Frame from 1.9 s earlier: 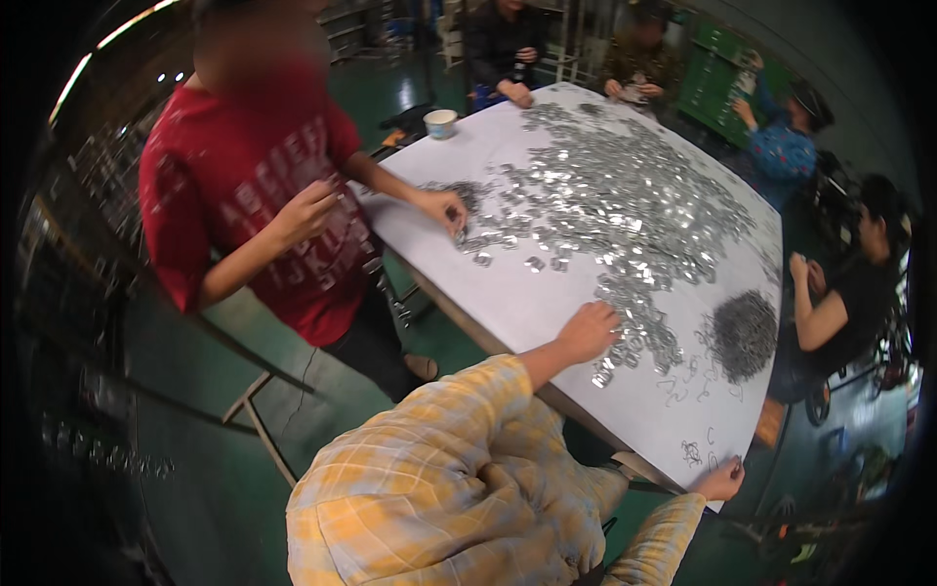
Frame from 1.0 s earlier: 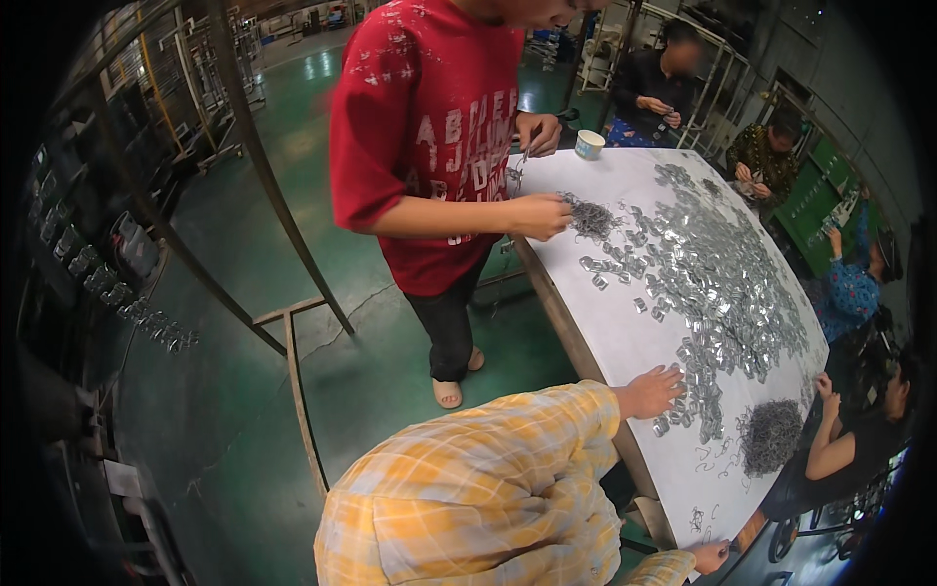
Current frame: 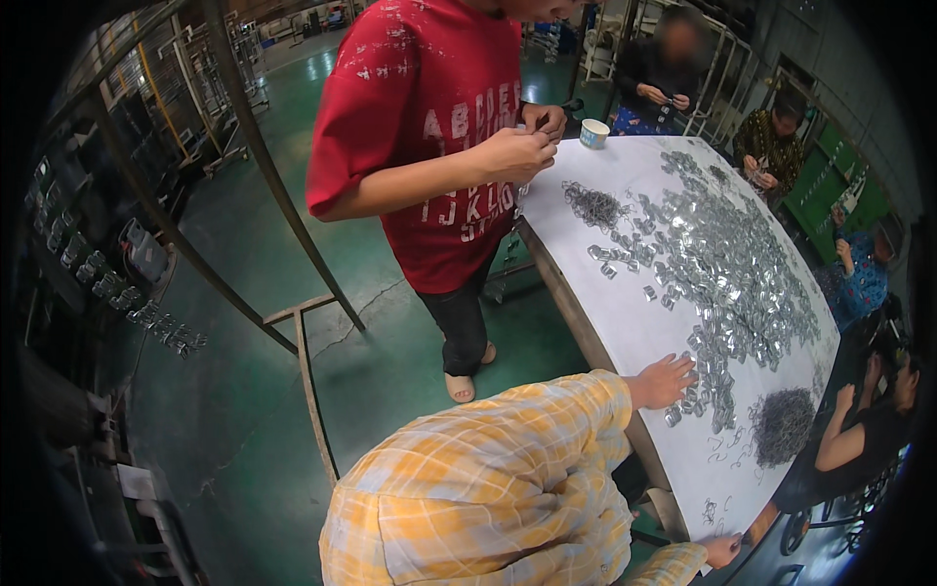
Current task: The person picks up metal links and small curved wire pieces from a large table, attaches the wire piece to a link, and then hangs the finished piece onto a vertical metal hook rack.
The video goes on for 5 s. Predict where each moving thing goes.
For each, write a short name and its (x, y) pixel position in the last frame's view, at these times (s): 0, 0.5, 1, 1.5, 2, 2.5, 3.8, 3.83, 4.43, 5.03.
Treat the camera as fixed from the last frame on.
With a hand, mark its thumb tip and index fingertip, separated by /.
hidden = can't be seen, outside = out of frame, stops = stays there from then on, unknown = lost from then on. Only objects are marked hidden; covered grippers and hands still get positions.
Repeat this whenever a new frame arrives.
chain of silver metal links: hidden hidden (728, 545) (722, 547) (723, 544) (722, 541) (723, 521) (724, 521) (725, 517) (719, 478)
small curved wire hook: hidden hidden (682, 377) (672, 349) (661, 321) stops
left hand: (682, 399)/(695, 376) (681, 392)/(694, 376) (662, 364)/(661, 359) (667, 336)/(668, 329) (710, 428)/(722, 419) (726, 389)/(722, 387) (759, 417)/(770, 401) (757, 420)/(768, 406) (720, 401)/(726, 388) (713, 468)/(725, 467)
right hand: (743, 534)/(740, 539) (739, 543)/(737, 547) (733, 538)/(727, 544) (728, 539)/(724, 544) (725, 538)/(722, 541) (723, 536)/(723, 539) (723, 518)/(721, 521) (723, 518)/(722, 521) (725, 512)/(723, 515) (714, 471)/(715, 476)

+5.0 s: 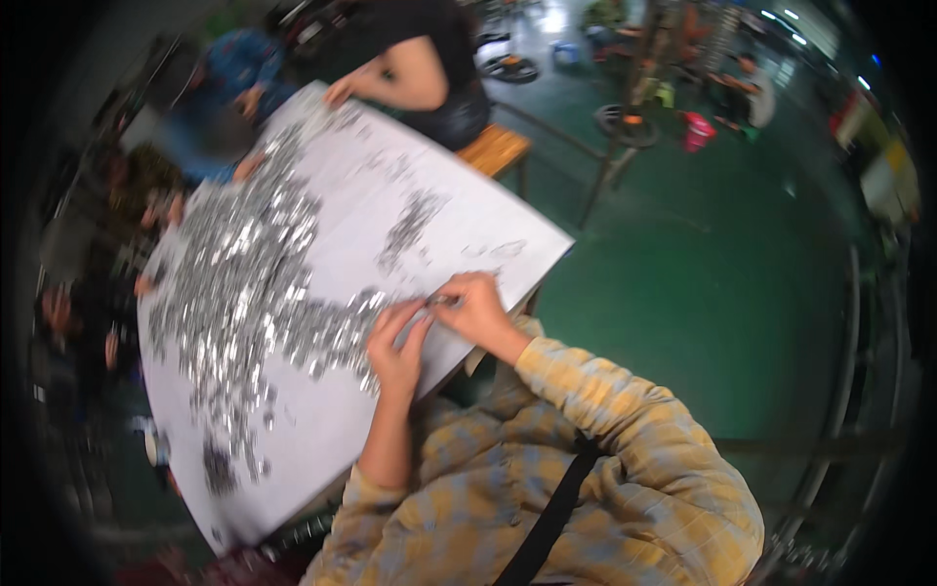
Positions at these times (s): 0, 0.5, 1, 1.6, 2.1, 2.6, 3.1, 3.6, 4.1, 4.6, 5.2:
chain of silver metal links: (438, 300) (415, 327) (412, 322) (408, 317) (428, 298) (472, 266) (460, 287) (431, 305) (388, 314) (365, 324) hidden
small curved wire hook: hidden hidden hidden hidden hidden hidden (392, 285) (407, 292) (353, 304) hidden hidden
left hand: (425, 321)/(421, 303) (354, 339)/(354, 338) (337, 363)/(336, 363) (406, 327)/(403, 330) (422, 311)/(421, 307) (414, 290)/(414, 291) (407, 277)/(404, 282) (414, 298)/(408, 295) (357, 309)/(352, 305) (332, 350)/(327, 346) (299, 345)/(295, 342)
right hand: (431, 308)/(438, 300) (415, 336)/(416, 324) (390, 368)/(397, 354) (409, 306)/(408, 299) (436, 294)/(435, 286) (481, 265)/(480, 257) (461, 273)/(459, 267) (438, 292)/(436, 290) (413, 315)/(409, 308) (399, 345)/(396, 332) (432, 351)/(426, 342)

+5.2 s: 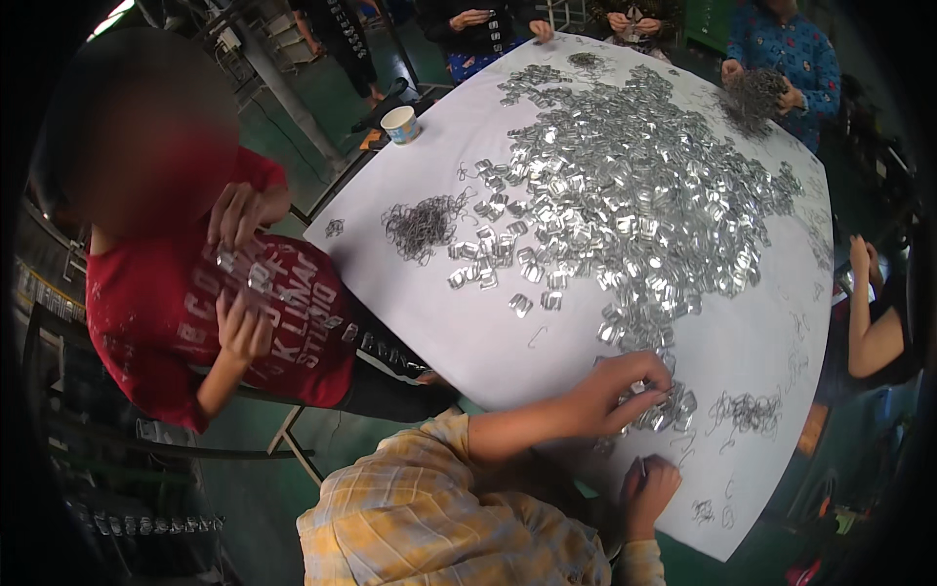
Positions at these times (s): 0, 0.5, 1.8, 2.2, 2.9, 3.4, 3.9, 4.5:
chain of silver metal links: hidden hidden (708, 521) (709, 522) (684, 548) (644, 560) (629, 547) (628, 537)
small curved wire hook: hidden (678, 311) (688, 517) (679, 528) (666, 543) hidden hidden hidden
left hand: (657, 397)/(660, 390) (666, 318)/(671, 308) (670, 515)/(675, 514) (671, 514)/(679, 514) (658, 535)/(665, 541) (676, 412)/(678, 409) (659, 421)/(659, 414) (679, 422)/(673, 419)
right hand: (638, 466)/(647, 461) (636, 475)/(646, 472) (703, 528)/(702, 523) (699, 534)/(708, 522) (678, 566)/(683, 557) (643, 571)/(649, 568) (625, 556)/(633, 554) (620, 547)/(628, 546)

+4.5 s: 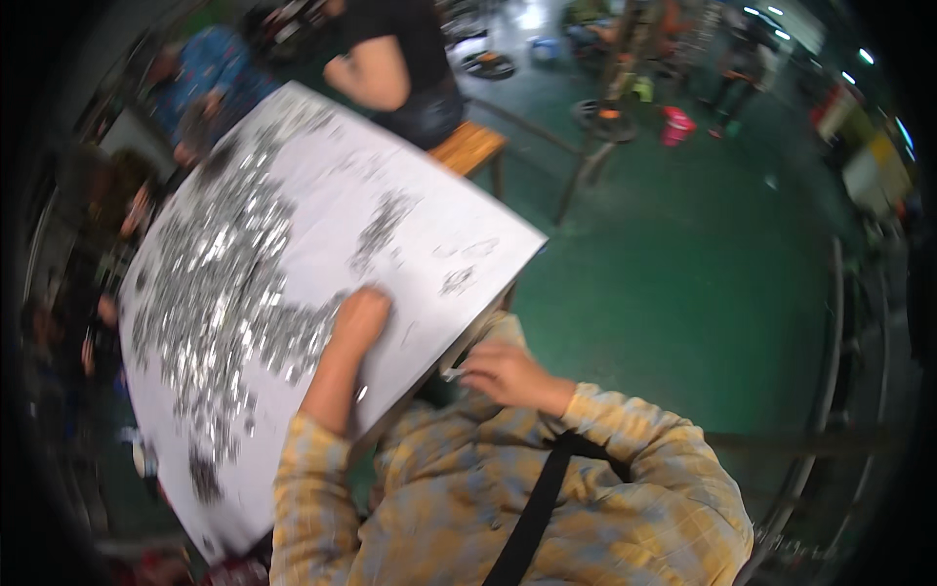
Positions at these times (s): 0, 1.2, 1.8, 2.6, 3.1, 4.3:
chain of silver metal links: (454, 374) (447, 372) (448, 382) (443, 406) (441, 398) (447, 385)
square silver metal link: hidden hidden (353, 308) (349, 328) (359, 325) (438, 365)
left hand: (378, 307)/(377, 311) (442, 380)/(438, 375) (439, 382)/(438, 381) (437, 411)/(435, 407) (435, 401)/(432, 399) (442, 387)/(438, 383)
right hand: (467, 381)/(468, 373) (459, 381)/(457, 370) (457, 390)/(453, 380) (363, 351)/(357, 338) (371, 332)/(373, 326) (449, 376)/(443, 366)

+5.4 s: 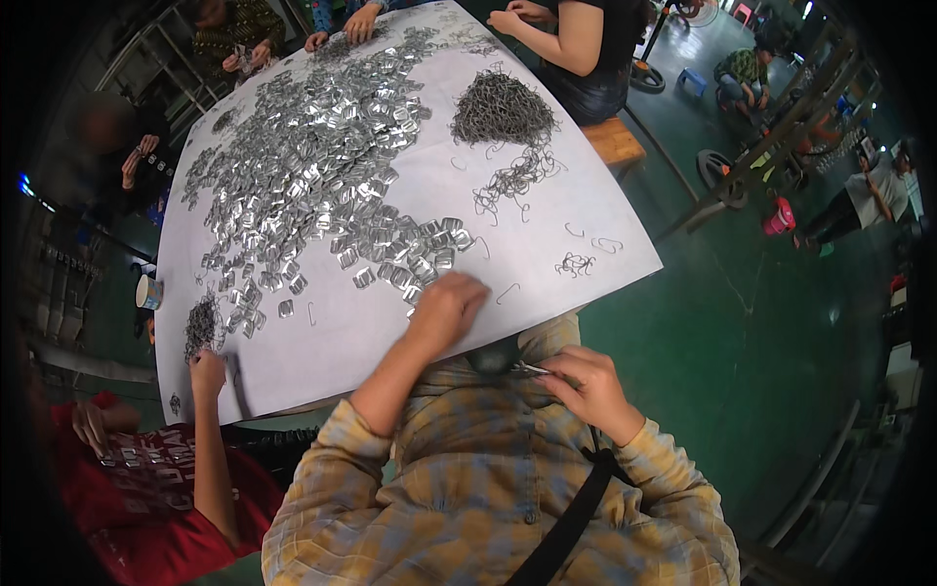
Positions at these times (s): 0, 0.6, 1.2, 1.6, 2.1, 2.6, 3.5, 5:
chain of silver metal links: (530, 369) (523, 374) (527, 354) (530, 351) (522, 364) (515, 370) (513, 344) (516, 362)
square silver metal link: (534, 368) (533, 373) (534, 349) (535, 347) hidden hidden hidden hidden
small curved wire hook: hidden hidden (490, 305) (522, 344) (521, 364) (513, 368) hidden hidden
square silver metal link: hidden hidden (478, 276) (478, 276) (478, 276) (473, 266) (519, 331) (521, 360)
left hand: (478, 299)/(484, 291) (475, 239)/(476, 238) (484, 307)/(482, 304) (516, 351)/(515, 347) (511, 370)/(511, 362) (504, 372)/(505, 365) (504, 350)/(503, 345) (567, 179)/(600, 192)
right hand: (542, 380)/(545, 368) (530, 384)/(535, 373) (534, 365)/(537, 357) (534, 361)/(537, 350) (533, 345)/(538, 330) (474, 278)/(486, 273) (526, 342)/(527, 336) (527, 371)/(529, 362)

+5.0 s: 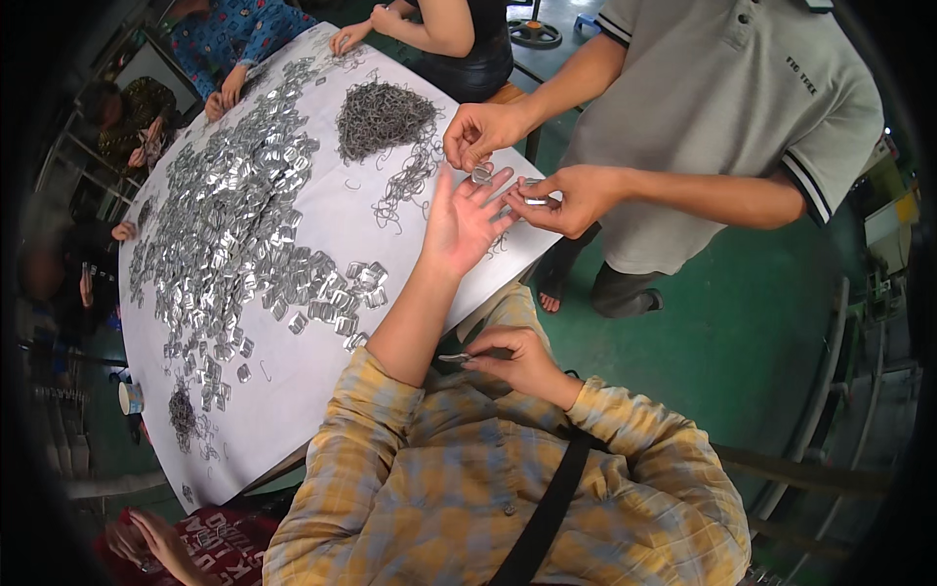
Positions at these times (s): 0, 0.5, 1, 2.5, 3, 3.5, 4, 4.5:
chain of silver metal links: (455, 359) (454, 363) (455, 361) (435, 358) (441, 364) (449, 365) (458, 343) (456, 339)
square silver metal link: (454, 357) (452, 361) (453, 358) hidden (441, 363) (445, 364) (454, 338) (454, 338)
handful of silver metal links: (524, 189) (540, 195) (429, 244) (406, 284) stops
small curved wire hook: hidden hidden hidden hidden hidden (392, 208) (419, 267) (444, 336)
left hand: (450, 165)/(491, 165) (524, 179)/(532, 175) (440, 235)/(439, 227) (402, 262)/(401, 255) (375, 258)/(373, 251) (395, 227)/(395, 228) (408, 270)/(407, 269) (442, 341)/(437, 337)
right hand: (469, 365)/(468, 355) (468, 367)/(467, 358) (469, 364)/(468, 355) (447, 367)/(444, 354) (457, 368)/(456, 357) (462, 369)/(462, 359) (469, 350)/(470, 341) (466, 346)/(465, 337)

